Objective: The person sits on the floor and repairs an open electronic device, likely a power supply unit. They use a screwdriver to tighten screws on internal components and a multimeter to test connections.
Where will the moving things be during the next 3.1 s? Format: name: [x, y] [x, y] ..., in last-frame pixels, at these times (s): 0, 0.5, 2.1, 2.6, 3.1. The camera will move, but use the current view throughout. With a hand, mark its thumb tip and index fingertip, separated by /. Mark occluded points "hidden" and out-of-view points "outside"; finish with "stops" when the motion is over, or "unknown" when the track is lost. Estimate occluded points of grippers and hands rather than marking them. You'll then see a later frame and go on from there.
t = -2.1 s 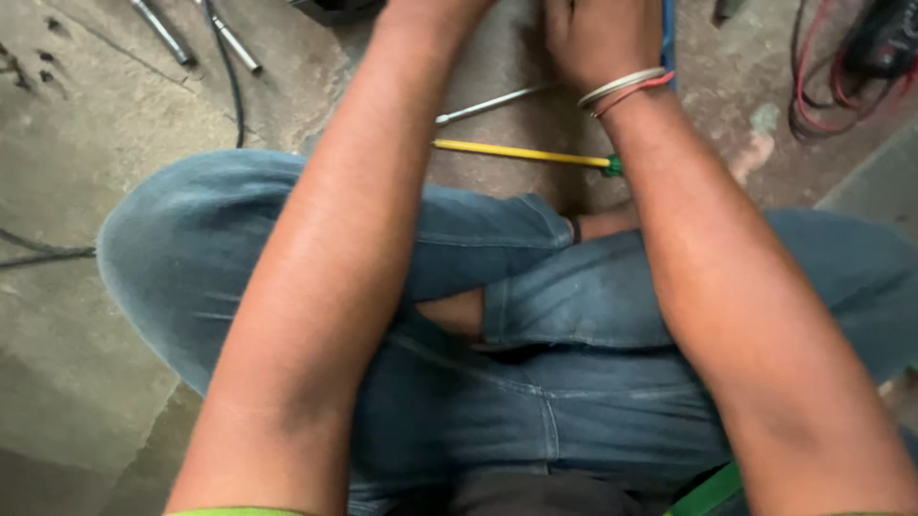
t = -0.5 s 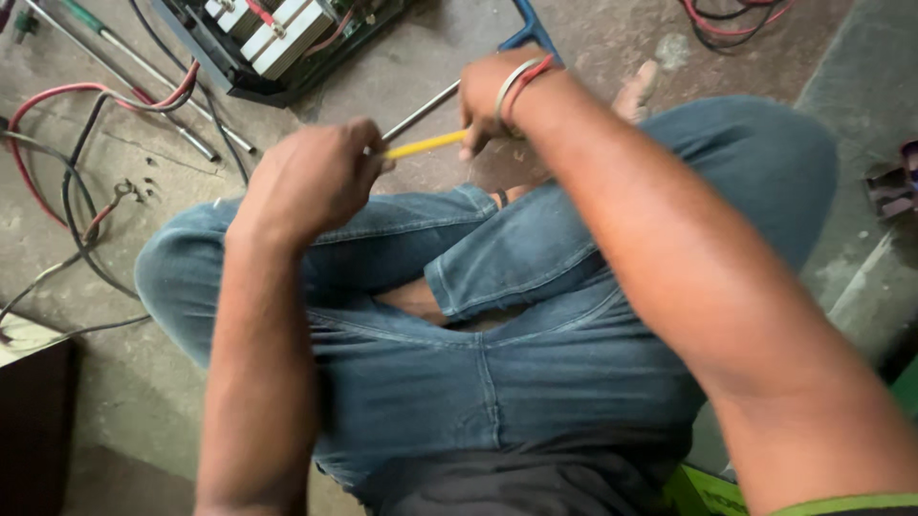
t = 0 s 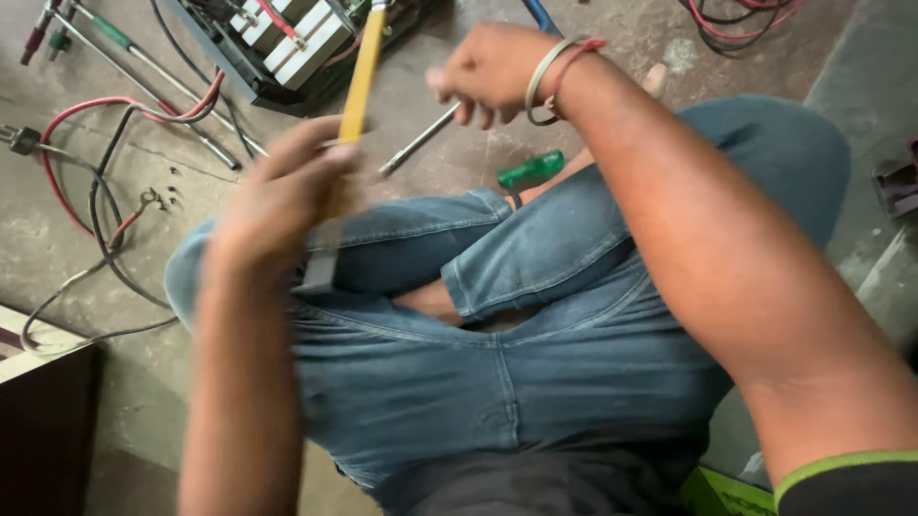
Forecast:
yellow screwdriver shaft: [360, 83] [493, 109] [449, 32] [447, 29] [435, 25]
left hand: [347, 151]/[363, 131] [382, 30]/outside unknown
right hand: [440, 97]/[454, 111] [447, 77]/[461, 97] [448, 38]/[458, 42] [447, 43]/[457, 42] [460, 51]/[454, 16]

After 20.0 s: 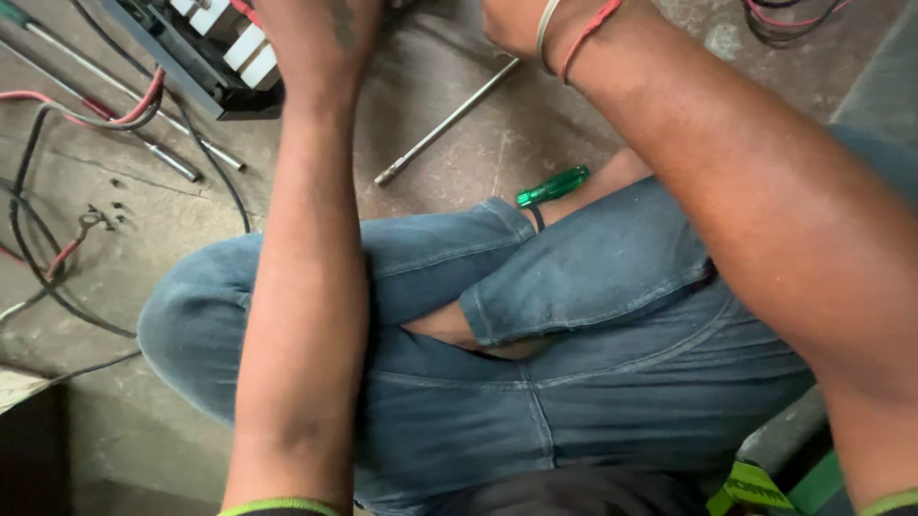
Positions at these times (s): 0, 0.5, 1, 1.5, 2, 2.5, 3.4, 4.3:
yellow screwdriver shaft: hidden hidden hidden [482, 3] outside outside [566, 66] [546, 134]
open power supply unit: [241, 40] [241, 40] [241, 40] [241, 40] [241, 40] [241, 40] [241, 40] outside

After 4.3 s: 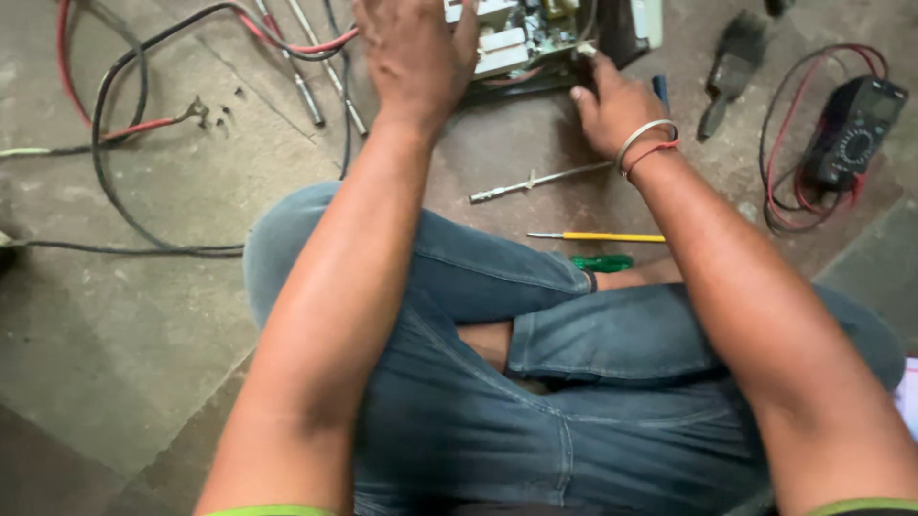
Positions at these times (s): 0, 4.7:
open power supply unit: [509, 37] [528, 60]
left hand: [471, 2]/outside [543, 78]/[535, 59]
right hand: [578, 91]/[596, 53] [604, 198]/[597, 176]

